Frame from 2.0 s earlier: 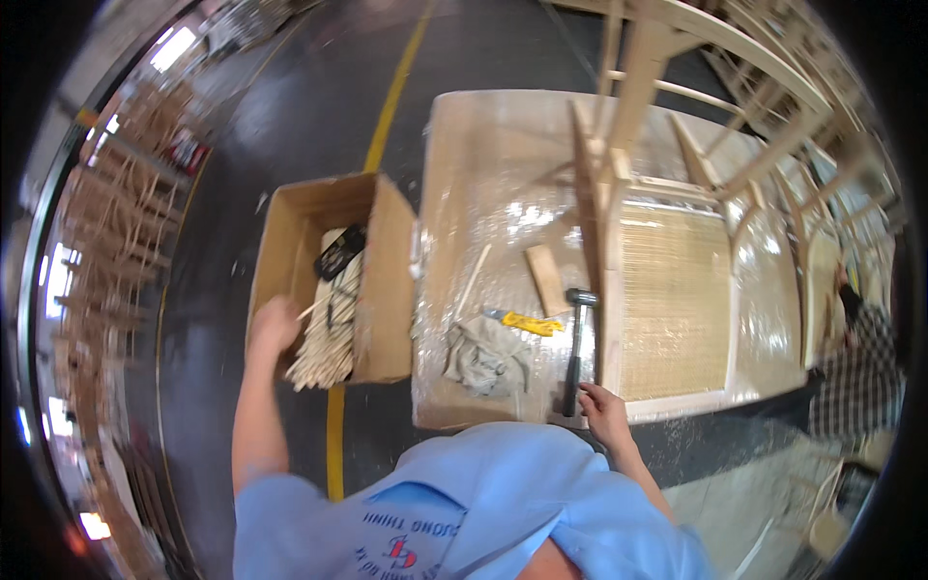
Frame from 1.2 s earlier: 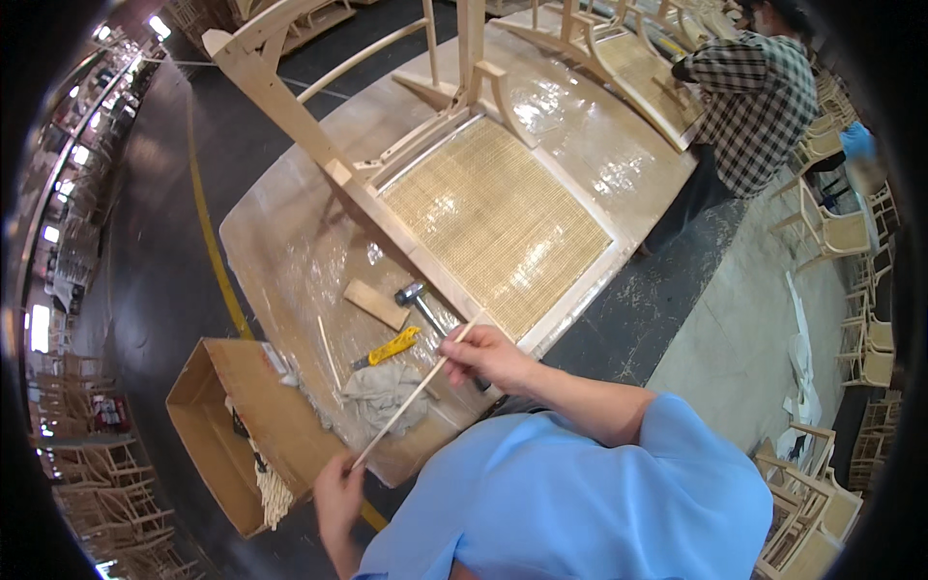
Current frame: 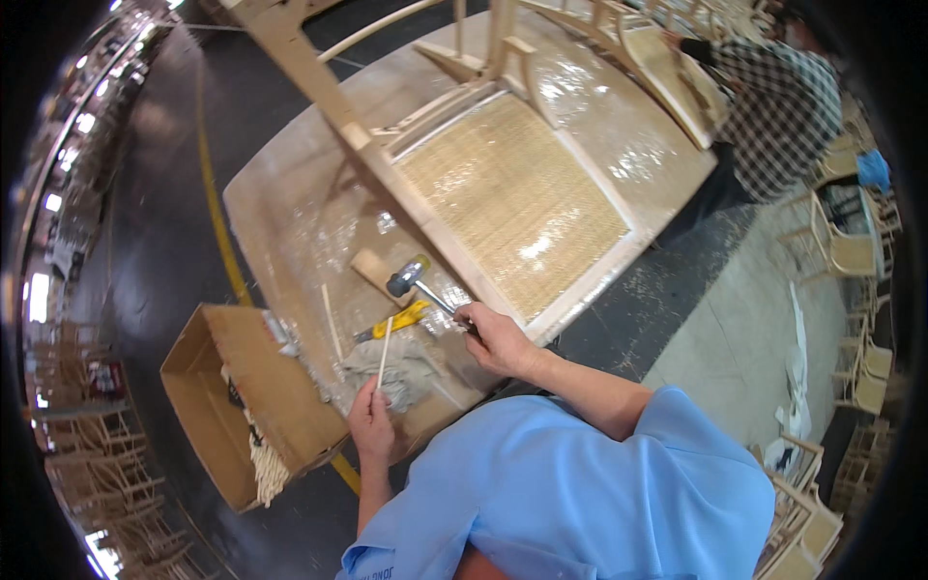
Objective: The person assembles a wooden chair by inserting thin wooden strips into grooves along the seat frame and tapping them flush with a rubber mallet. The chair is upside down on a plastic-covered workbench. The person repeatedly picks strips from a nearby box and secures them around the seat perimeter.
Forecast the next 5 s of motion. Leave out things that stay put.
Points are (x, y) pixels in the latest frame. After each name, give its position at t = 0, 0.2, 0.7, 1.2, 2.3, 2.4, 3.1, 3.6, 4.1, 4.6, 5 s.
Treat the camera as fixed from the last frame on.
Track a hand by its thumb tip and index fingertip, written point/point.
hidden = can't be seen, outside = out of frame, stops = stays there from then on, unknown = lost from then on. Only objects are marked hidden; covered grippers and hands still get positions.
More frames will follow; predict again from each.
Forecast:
rubber mallet with black handle: (442, 304) (539, 266) (636, 189) (645, 191) stops
thin wooden strip: (383, 360) (427, 344) (575, 312) (584, 275) (589, 270) (588, 270) (590, 272) (589, 273) (588, 273) (591, 270) (596, 265)
left hand: (381, 392)/(380, 375) (418, 376)/(418, 355) (573, 318)/(578, 298) (583, 282)/(589, 263) (586, 279)/(594, 261) (585, 280)/(594, 262) (583, 287)/(594, 264) (581, 291)/(594, 266) (581, 289)/(594, 267) (584, 285)/(596, 261) (593, 280)/(602, 259)
right hand: (473, 332)/(464, 313) (554, 303)/(552, 279) (644, 210)/(638, 194) (643, 231)/(643, 223) (628, 244)/(631, 232) (627, 244)/(631, 233) (615, 246)/(632, 233) (614, 248)/(631, 235) stops

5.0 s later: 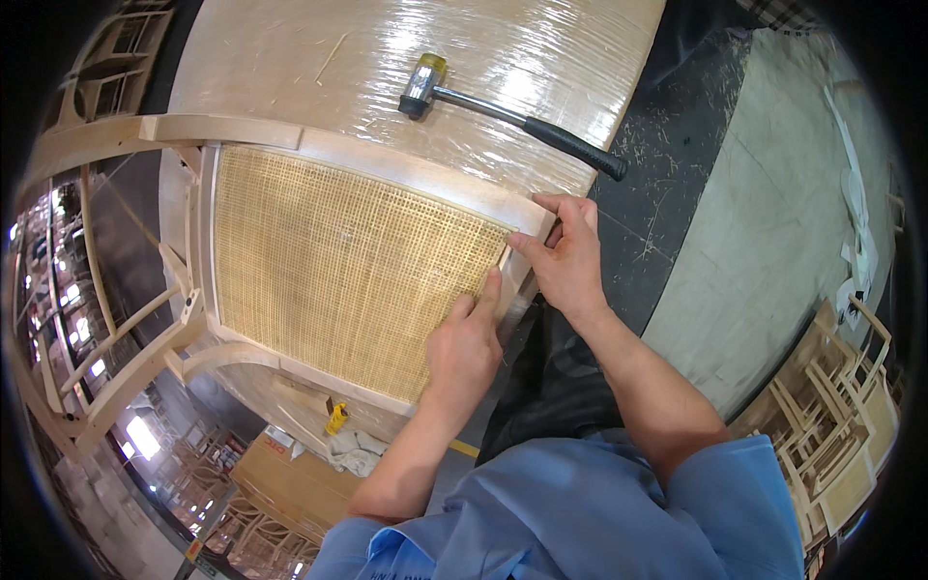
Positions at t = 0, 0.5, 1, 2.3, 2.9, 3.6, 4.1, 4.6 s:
rubber mallet with black handle: (513, 119) (513, 119) (513, 119) (503, 96) (590, 250) (596, 253) (562, 101) (533, 120)
thin wooden strip: (483, 293) (482, 291) (483, 288) (472, 327) (472, 325) (472, 322) (473, 316) (477, 314)
left hand: (486, 320)/(492, 272) (485, 315)/(493, 268) (489, 311)/(496, 264) (500, 290)/(500, 242) (503, 286)/(499, 238) (507, 284)/(502, 233) (495, 291)/(500, 238) (495, 303)/(498, 255)
right hand: (512, 239)/(538, 202) (516, 240)/(539, 201) (513, 238)/(539, 196) (550, 121)/(557, 102) (627, 279)/(619, 253) (627, 278)/(620, 246) (598, 138)/(590, 107) (521, 134)/(499, 114)

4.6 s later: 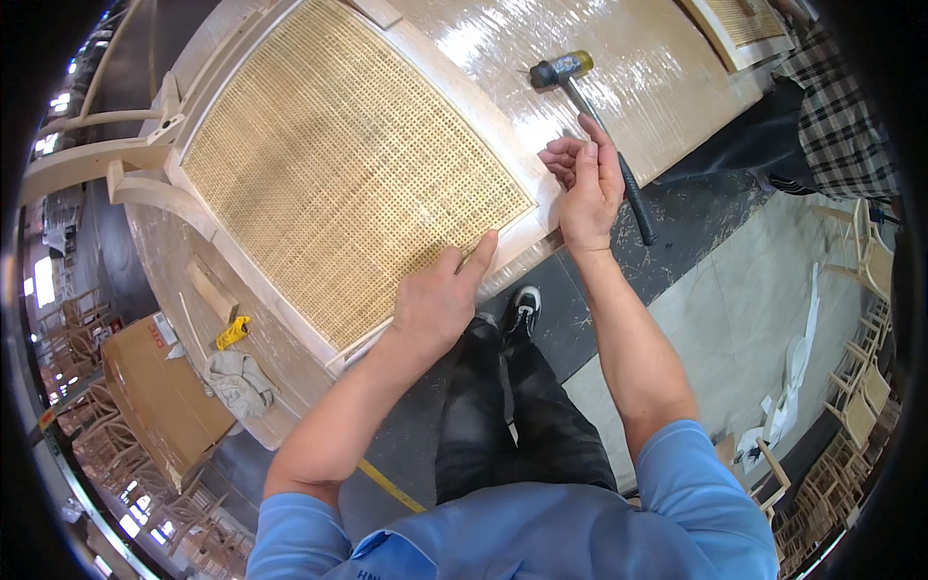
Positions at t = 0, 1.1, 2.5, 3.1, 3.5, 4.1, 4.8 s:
left hand: (462, 282)/(491, 237) (480, 266)/(495, 235) (407, 352)/(417, 345) (376, 329)/(401, 330) (378, 324)/(402, 328) (388, 322)/(406, 328) (376, 321)/(398, 328)
right hand: (578, 141)/(566, 117) (570, 143)/(558, 128) (550, 129)/(546, 105) (433, 306)/(395, 311) (443, 304)/(401, 307) (443, 307)/(397, 309) (435, 272)/(403, 261)

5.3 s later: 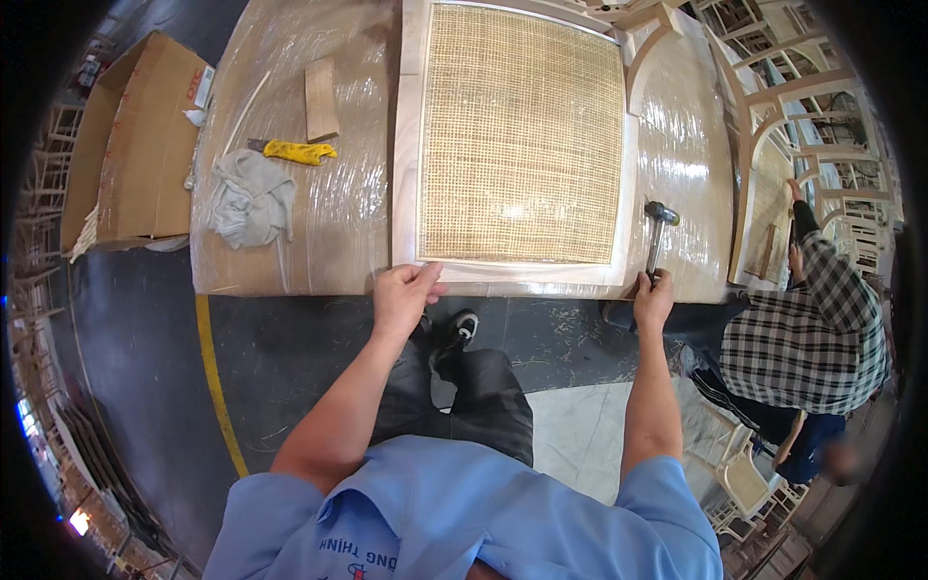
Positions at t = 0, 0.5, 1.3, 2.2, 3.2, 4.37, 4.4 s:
rubber mallet with black handle: (652, 257) (542, 281) (488, 284) (582, 344) (567, 304) stops
left hand: (439, 263)/(438, 277) (479, 305)/(465, 268) (471, 308)/(471, 258) (516, 296)/(532, 261) (524, 285)/(541, 250) (495, 280)/(512, 246) (494, 279)/(511, 245)
right hand: (642, 270)/(655, 268) (568, 300)/(560, 285) (513, 281)/(500, 257) (582, 366)/(579, 350) (556, 323)/(563, 305) stops

